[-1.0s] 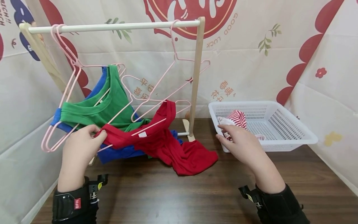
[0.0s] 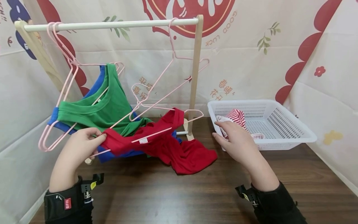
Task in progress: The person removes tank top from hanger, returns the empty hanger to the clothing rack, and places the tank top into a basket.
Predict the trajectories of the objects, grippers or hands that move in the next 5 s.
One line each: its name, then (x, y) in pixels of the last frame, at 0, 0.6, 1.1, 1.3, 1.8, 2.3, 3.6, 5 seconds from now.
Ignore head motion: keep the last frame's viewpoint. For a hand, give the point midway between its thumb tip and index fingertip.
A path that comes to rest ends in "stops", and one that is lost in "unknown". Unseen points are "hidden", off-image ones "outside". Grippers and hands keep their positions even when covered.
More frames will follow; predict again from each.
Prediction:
red tank top: (163, 143) (168, 147) (168, 151) (168, 151) (170, 152) (174, 151) (180, 152) (179, 153)
pink hanger: (144, 123) (159, 132) (166, 137) (168, 138) (172, 136) (179, 130) (202, 132) (204, 130)
left hand: (111, 137) (125, 141) (131, 144) (133, 145) (136, 145) (142, 139) (156, 140) (148, 130)
right hand: (220, 129) (209, 132) (207, 137) (208, 139) (213, 140) (217, 131) (219, 127) (222, 125)

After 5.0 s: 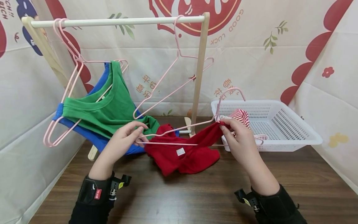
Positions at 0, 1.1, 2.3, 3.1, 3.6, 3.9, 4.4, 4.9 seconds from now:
pink hanger: (208, 130) (198, 125) (168, 112) (162, 113) (162, 113) (160, 109) (168, 110) (171, 100)
left hand: (151, 129) (134, 131) (94, 121) (90, 120) (90, 120) (88, 120) (100, 121) (101, 121)
right hand: (226, 125) (224, 126) (224, 125) (225, 128) (226, 132) (226, 133) (223, 134) (227, 139)

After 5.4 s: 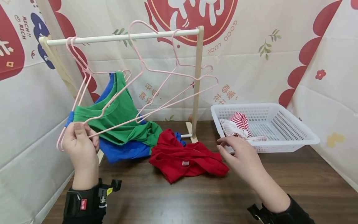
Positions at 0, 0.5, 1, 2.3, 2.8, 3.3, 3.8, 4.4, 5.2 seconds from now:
pink hanger: (150, 89) (124, 81) (107, 77) (142, 82) (151, 81) (155, 85) (160, 86) stops
left hand: (88, 125) (68, 128) (52, 129) (101, 115) (112, 108) (118, 111) (121, 110) (141, 131) (165, 146)
right hand: (224, 145) (225, 146) (224, 147) (217, 146) (213, 146) (212, 146) (211, 144) (203, 149) (186, 165)

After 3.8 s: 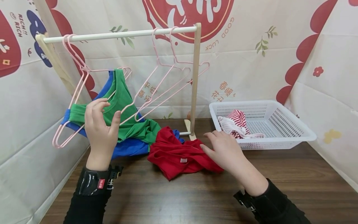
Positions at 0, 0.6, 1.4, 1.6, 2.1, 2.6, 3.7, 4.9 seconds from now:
red tank top: (183, 156) (183, 156) (183, 156) (183, 156) (182, 154) (183, 155) (190, 142) (240, 102)
left hand: (118, 107) (138, 128) (163, 143) (164, 144) (167, 145) (169, 146) (172, 131) (193, 124)
right hand: (209, 141) (200, 146) (184, 162) (183, 160) (185, 161) (193, 155) (209, 127) (271, 86)

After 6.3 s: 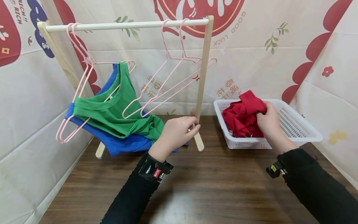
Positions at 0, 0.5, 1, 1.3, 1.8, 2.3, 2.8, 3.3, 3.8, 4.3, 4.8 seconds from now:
red tank top: (244, 116) (240, 117) (241, 118) (243, 117) (251, 117) stops
left hand: (204, 126) (203, 126) (204, 128) (202, 129) (199, 130) (191, 125) (182, 121) (158, 115) (126, 108) (105, 105) (91, 104)
right hand: (264, 105) (248, 118) (241, 127) (242, 126) (241, 122) (222, 121) (213, 128) (215, 132) (215, 133) (212, 134) (211, 135)

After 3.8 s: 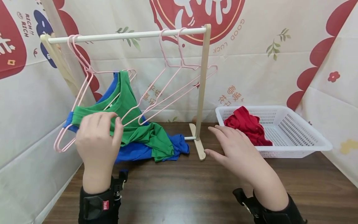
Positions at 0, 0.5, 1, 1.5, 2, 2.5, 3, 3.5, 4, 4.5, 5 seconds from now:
green tank top: (123, 116) (123, 116) (123, 116) (122, 115) (124, 115) (125, 113) (128, 112) (134, 112) (136, 118) (140, 125) (140, 130)
pink hanger: (95, 96) (95, 96) (95, 96) (97, 95) (100, 94) (104, 93) (107, 88) (116, 88) (126, 94) (134, 102) (136, 111)
left hand: (121, 116) (102, 112) (88, 111) (85, 116) (87, 120) (90, 117) (92, 116) (96, 116) (100, 119) (106, 123) (106, 128)

